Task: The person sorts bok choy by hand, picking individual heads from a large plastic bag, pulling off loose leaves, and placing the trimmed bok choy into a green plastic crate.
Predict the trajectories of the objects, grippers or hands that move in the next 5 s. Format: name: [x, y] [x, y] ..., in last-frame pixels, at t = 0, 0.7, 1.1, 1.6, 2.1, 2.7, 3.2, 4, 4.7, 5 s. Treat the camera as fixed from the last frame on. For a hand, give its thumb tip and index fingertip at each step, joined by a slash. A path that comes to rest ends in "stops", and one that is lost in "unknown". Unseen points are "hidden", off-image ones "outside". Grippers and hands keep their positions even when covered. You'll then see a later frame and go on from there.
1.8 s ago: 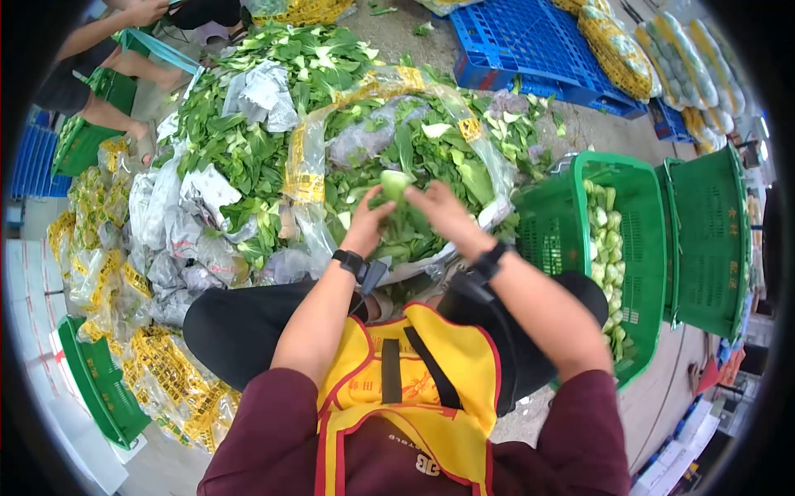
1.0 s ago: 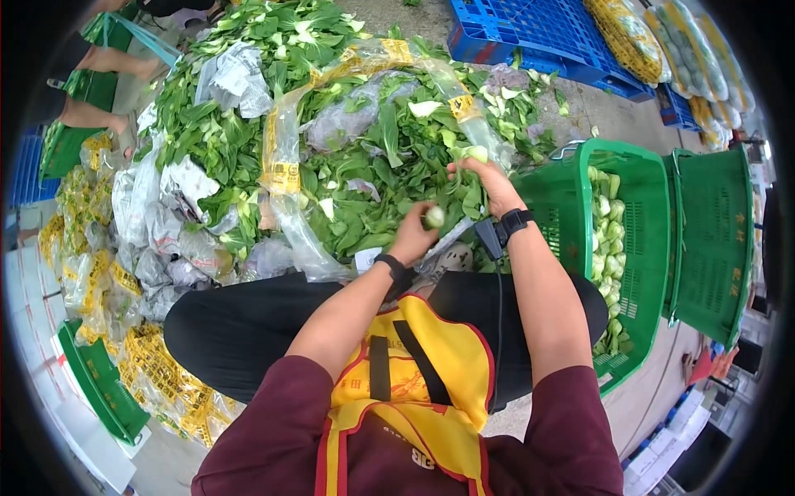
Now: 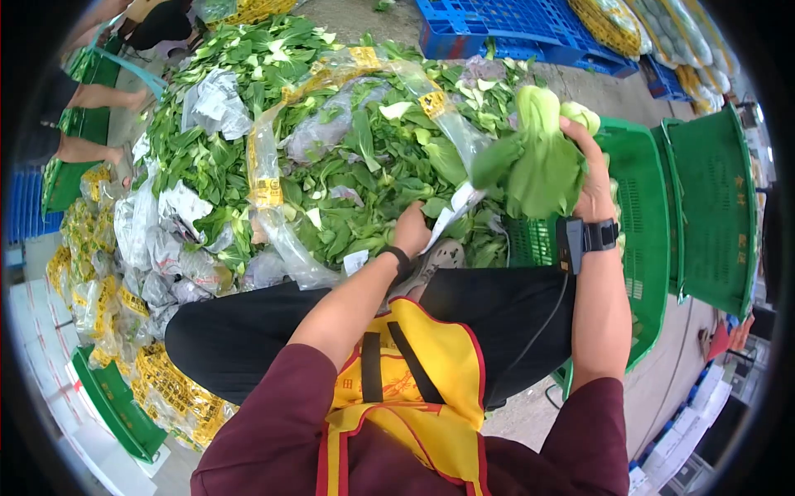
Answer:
bok choy head: [576, 130] [570, 132] [558, 130] [555, 132] [497, 133] [481, 147] [475, 147] [654, 183] hidden hidden
bok choy head: [537, 149] [529, 132] [518, 136] [515, 138] [455, 149] [443, 133] [434, 135] [643, 167] hidden hidden
bok choy head: hidden hidden hidden [410, 199] [387, 170] [385, 144] [415, 140] hidden hidden hidden
left hand: [427, 221]/[426, 214] [453, 195]/[428, 198] [450, 199]/[436, 206] [411, 192]/[408, 184] [400, 170]/[383, 135] [405, 140]/[377, 110] [392, 126]/[426, 112] [483, 148]/[488, 147] [326, 210]/[319, 208] [361, 243]/[353, 224]
right hand: [567, 117]/[542, 111] [559, 108]/[548, 106] [546, 109]/[535, 109] [542, 113]/[533, 108] [472, 133]/[476, 105] [445, 156]/[466, 116] [456, 171]/[468, 103] [636, 178]/[648, 156] [592, 162]/[594, 147] [672, 152]/[648, 139]

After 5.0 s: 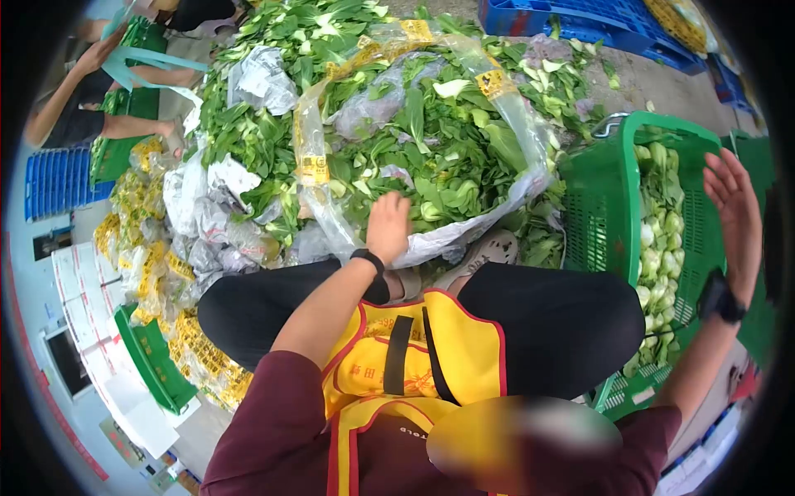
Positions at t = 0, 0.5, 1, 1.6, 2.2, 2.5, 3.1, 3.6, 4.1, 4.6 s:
bok choy head: hidden hidden [318, 182] [397, 172] [527, 165] [537, 116] [608, 145] [708, 169] [702, 163] [702, 163]
bok choy head: hidden hidden [423, 163] [452, 160] [584, 160] [567, 119] [587, 158] [690, 168] [686, 174] [694, 176]
bok choy head: hidden hidden hidden hidden [464, 195] [434, 141] [577, 118] hidden hidden hidden
left hand: [409, 227]/[402, 207] [404, 233]/[392, 218] [323, 156]/[335, 134] [393, 147]/[397, 123] [469, 205]/[463, 185] [450, 152]/[438, 123] [532, 92]/[558, 67] [445, 129]/[458, 130] [419, 142]/[430, 147] [394, 160]/[398, 159]
right hand: [745, 178]/[722, 155] [391, 200]/[393, 193] [420, 176]/[425, 150] [423, 151]/[416, 123] [555, 144]/[547, 109] [541, 129]/[549, 93] [585, 208]/[589, 105] [683, 176]/[704, 165] [683, 173]/[700, 176] [688, 176]/[698, 173]

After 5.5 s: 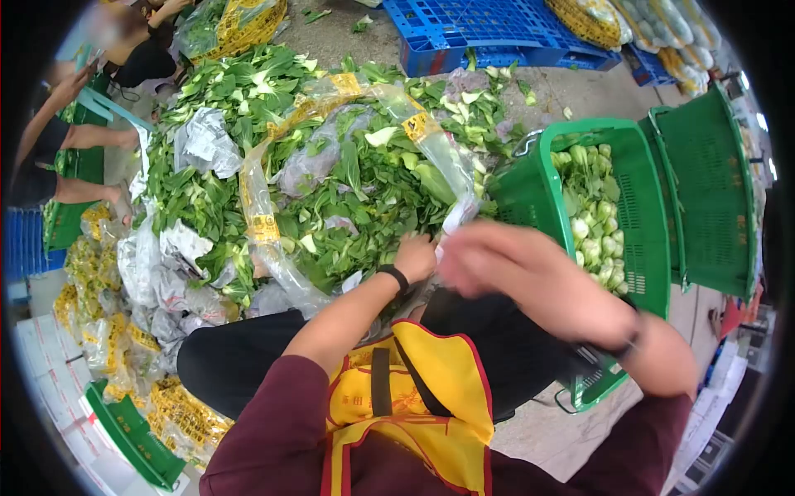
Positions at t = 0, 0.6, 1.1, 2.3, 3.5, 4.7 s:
bok choy head: hidden hidden hidden [389, 194] [340, 230] [305, 229]
bok choy head: hidden hidden hidden [406, 171] [406, 260] [398, 312]
left hand: [431, 253]/[432, 246] [379, 184]/[384, 165] [415, 193]/[412, 171] [388, 193]/[379, 176] [330, 209]/[341, 200] [325, 221]/[304, 197]
right hand: [470, 255]/[449, 244] [406, 194]/[404, 173] [442, 157]/[453, 157] [397, 173]/[413, 155] [426, 187]/[414, 193] [387, 286]/[392, 276]

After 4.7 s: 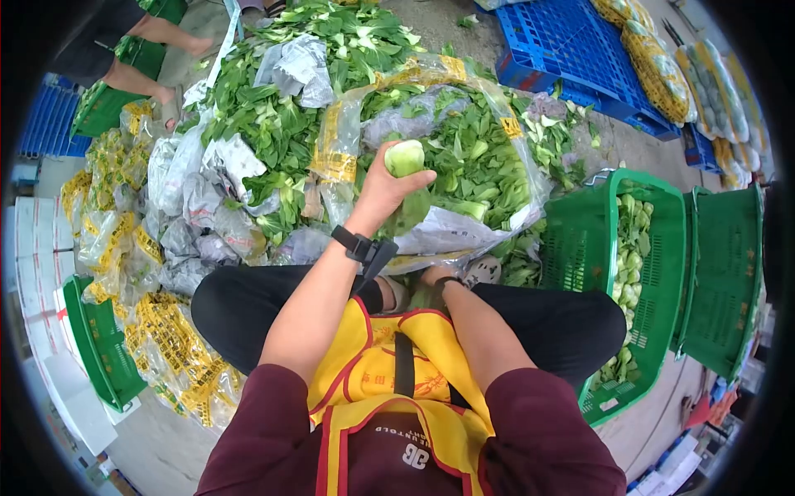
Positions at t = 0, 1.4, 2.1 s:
bok choy head: [405, 176] [451, 248] [466, 227]
bok choy head: [425, 295] [476, 163] [482, 204]
left hand: [431, 174]/[411, 146] [465, 220]/[475, 208] [448, 180]/[459, 175]
right hand: [423, 267]/[429, 260] [488, 195]/[486, 192] [468, 223]/[490, 178]

